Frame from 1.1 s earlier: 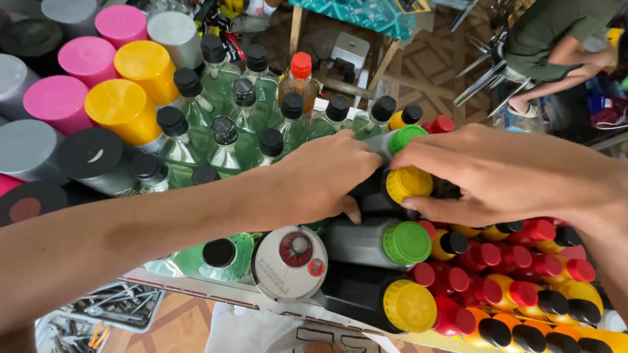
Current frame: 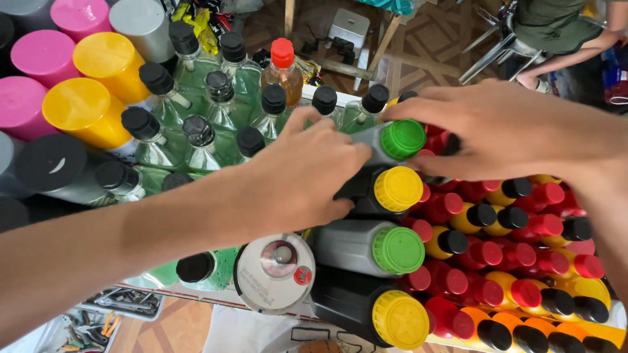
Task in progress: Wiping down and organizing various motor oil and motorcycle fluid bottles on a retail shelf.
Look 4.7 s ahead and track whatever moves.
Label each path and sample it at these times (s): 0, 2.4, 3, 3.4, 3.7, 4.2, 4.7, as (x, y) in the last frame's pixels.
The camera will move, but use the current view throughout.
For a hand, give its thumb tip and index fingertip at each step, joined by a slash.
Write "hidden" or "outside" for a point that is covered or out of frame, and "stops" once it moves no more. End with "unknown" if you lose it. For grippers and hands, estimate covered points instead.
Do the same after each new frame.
gray Havoline oil bottle with green cap: (378, 145) outside outside outside outside outside outside
dark wiping rag: (449, 145) hidden outside outside outside outside outside
left hand: (340, 204)/(348, 170) outside outside outside outside outside outside
right hand: (427, 163)/(398, 111) outside outside outside outside outside outside

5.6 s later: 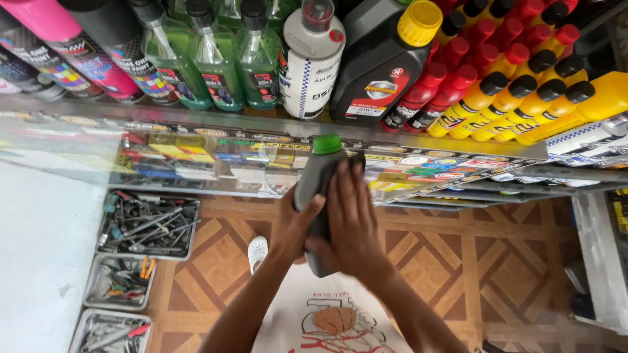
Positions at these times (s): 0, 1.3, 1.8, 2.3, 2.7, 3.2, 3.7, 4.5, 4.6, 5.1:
gray Havoline oil bottle with green cap: (320, 204) (308, 205) (312, 212) (359, 183) (349, 188) (308, 194) (306, 201) (300, 205) (294, 184) (314, 206)
dark wiping rag: (355, 167) (349, 241) (347, 215) (379, 228) (376, 222) (342, 214) (308, 219) (301, 152) (283, 175) (346, 174)
left hand: (331, 196)/(319, 202) (289, 197)/(301, 187) (327, 213)/(312, 196) (382, 222)/(323, 148) (373, 224)/(322, 152) (302, 216)/(323, 185) (290, 190)/(319, 201) (288, 209)/(315, 199) (279, 205)/(309, 195) (293, 218)/(333, 203)
right hand: (306, 243)/(331, 184) (323, 272)/(344, 220) (317, 234)/(336, 189) (335, 224)/(373, 202) (374, 253)/(372, 193) (337, 271)/(335, 224) (303, 296)/(308, 222) (280, 214)/(286, 157) (265, 239)/(261, 193) (321, 225)/(340, 174)

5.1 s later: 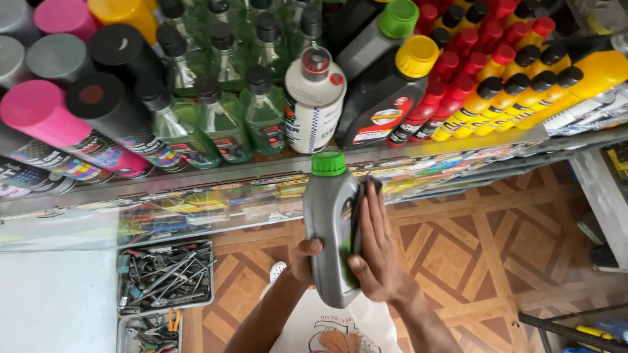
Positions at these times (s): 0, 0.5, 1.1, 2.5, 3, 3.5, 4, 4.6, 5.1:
gray Havoline oil bottle with green cap: (332, 230) (369, 212) (424, 185) (367, 206) (383, 199) (355, 196) (368, 179) (365, 208) (341, 220)
dark wiping rag: (365, 201) (411, 223) (439, 218) (409, 233) (421, 188) (389, 242) (397, 226) (410, 200) (377, 207)
left hand: (315, 247)/(348, 222) (355, 234)/(373, 201) (448, 211)/(410, 192) (386, 224)/(359, 204) (398, 218)/(370, 186) (372, 215)/(342, 186) (429, 211)/(335, 167) (396, 237)/(349, 185) (334, 230)/(329, 202)
right hand: (352, 255)/(359, 202) (399, 250)/(399, 206) (429, 224)/(429, 190) (402, 222)/(386, 194) (434, 192)/(392, 160) (373, 232)/(363, 195) (380, 230)/(387, 180) (434, 213)/(379, 166) (393, 256)/(365, 209)

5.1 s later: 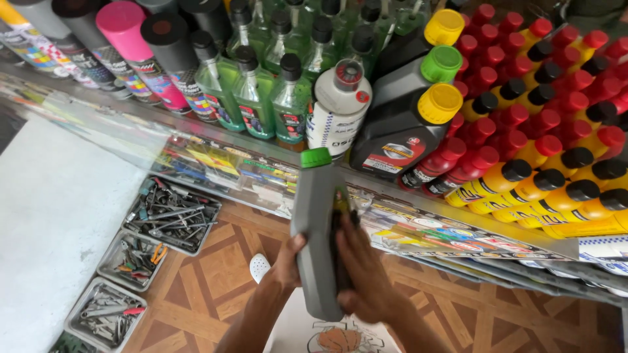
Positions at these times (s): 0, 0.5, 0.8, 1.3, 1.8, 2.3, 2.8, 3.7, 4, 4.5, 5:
gray Havoline oil bottle with green cap: (320, 235) (308, 214) (305, 224) (311, 236) (326, 261) (324, 252) (356, 285) (353, 301) (354, 319) (345, 308) (352, 300)
dark wiping rag: (345, 235) (321, 272) (345, 280) (350, 274) (329, 193) (353, 235) (369, 202) (383, 225) (392, 262) (398, 243) (403, 227)
left hand: (303, 240)/(322, 216) (294, 237)/(315, 209) (319, 272)/(311, 216) (325, 280)/(312, 229) (288, 268)/(321, 227) (279, 247)/(314, 214) (308, 277)/(338, 252) (319, 288)/(360, 274) (317, 293)/(363, 272) (320, 298)/(350, 281) (332, 300)/(359, 279)
right hand: (338, 289)/(334, 232) (325, 293)/(323, 240) (367, 239)/(343, 231) (361, 283)/(349, 232) (331, 284)/(324, 185) (340, 301)/(345, 230) (372, 227)/(354, 203) (414, 273)/(398, 257) (422, 275)/(418, 285) (366, 232)/(371, 234) (407, 300)/(365, 239)

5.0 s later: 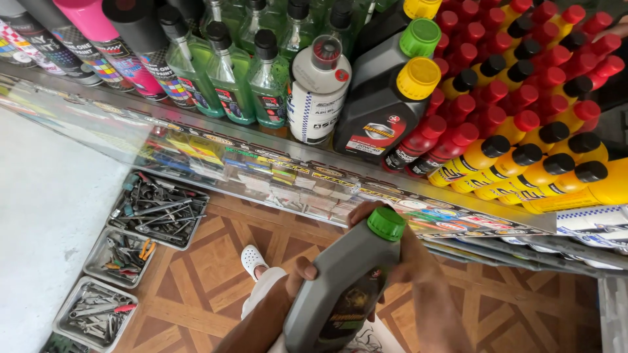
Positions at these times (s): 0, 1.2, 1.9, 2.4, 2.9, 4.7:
gray Havoline oil bottle with green cap: (343, 284) (418, 233) (416, 233) (423, 231) (425, 235) outside
dark wiping rag: (391, 209) (521, 218) (492, 188) (504, 197) (514, 205) hidden
left hand: (323, 285)/(350, 265) (424, 272)/(394, 226) (420, 267)/(393, 220) (430, 265)/(402, 227) (430, 266)/(403, 227) outside
right hand: (394, 279)/(353, 222) (475, 208)/(487, 214) (475, 200)/(467, 191) (489, 201)/(478, 196) (530, 213)/(517, 216) outside

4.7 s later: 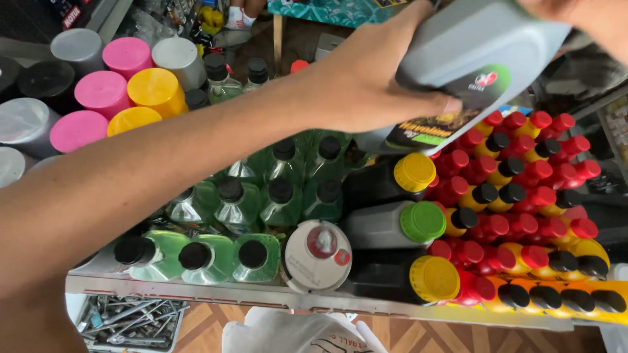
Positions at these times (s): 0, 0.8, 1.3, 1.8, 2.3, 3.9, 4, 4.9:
gray Havoline oil bottle with green cap: (471, 69) (418, 132) (395, 153) (387, 153) (391, 149) (391, 149) (391, 149) hidden
dark wiping rag: hidden (483, 110) (443, 146) (460, 127) (418, 115) hidden hidden outside
clear bottle of green fluid with black cap: hidden hidden (376, 121) (376, 121) (376, 121) outside outside outside
left hand: (449, 109)/(446, 18) (385, 157)/(382, 127) (368, 168)/(370, 146) (367, 165)/(366, 140) (357, 118)/(356, 97) outside outside outside
right hand: (515, 7)/(514, 8) (439, 127)/(459, 118) (412, 162)/(430, 146) (420, 120)/(424, 119) (401, 129)/(369, 103) unknown

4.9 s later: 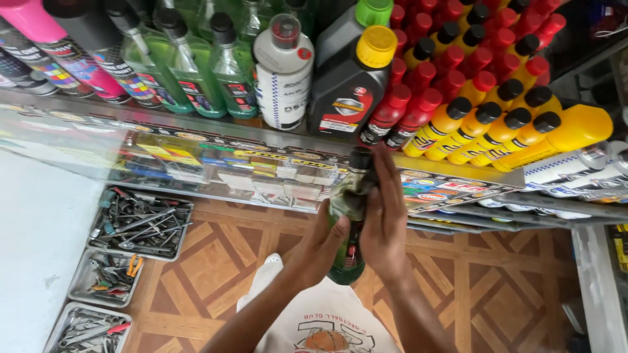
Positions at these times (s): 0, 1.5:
dark wiping rag: (363, 186) (257, 157)
clear bottle of green fluid with black cap: (347, 227) (254, 209)
left hand: (357, 207)/(338, 188) (249, 200)/(255, 176)
right hand: (372, 195)/(369, 155) (271, 170)/(262, 150)

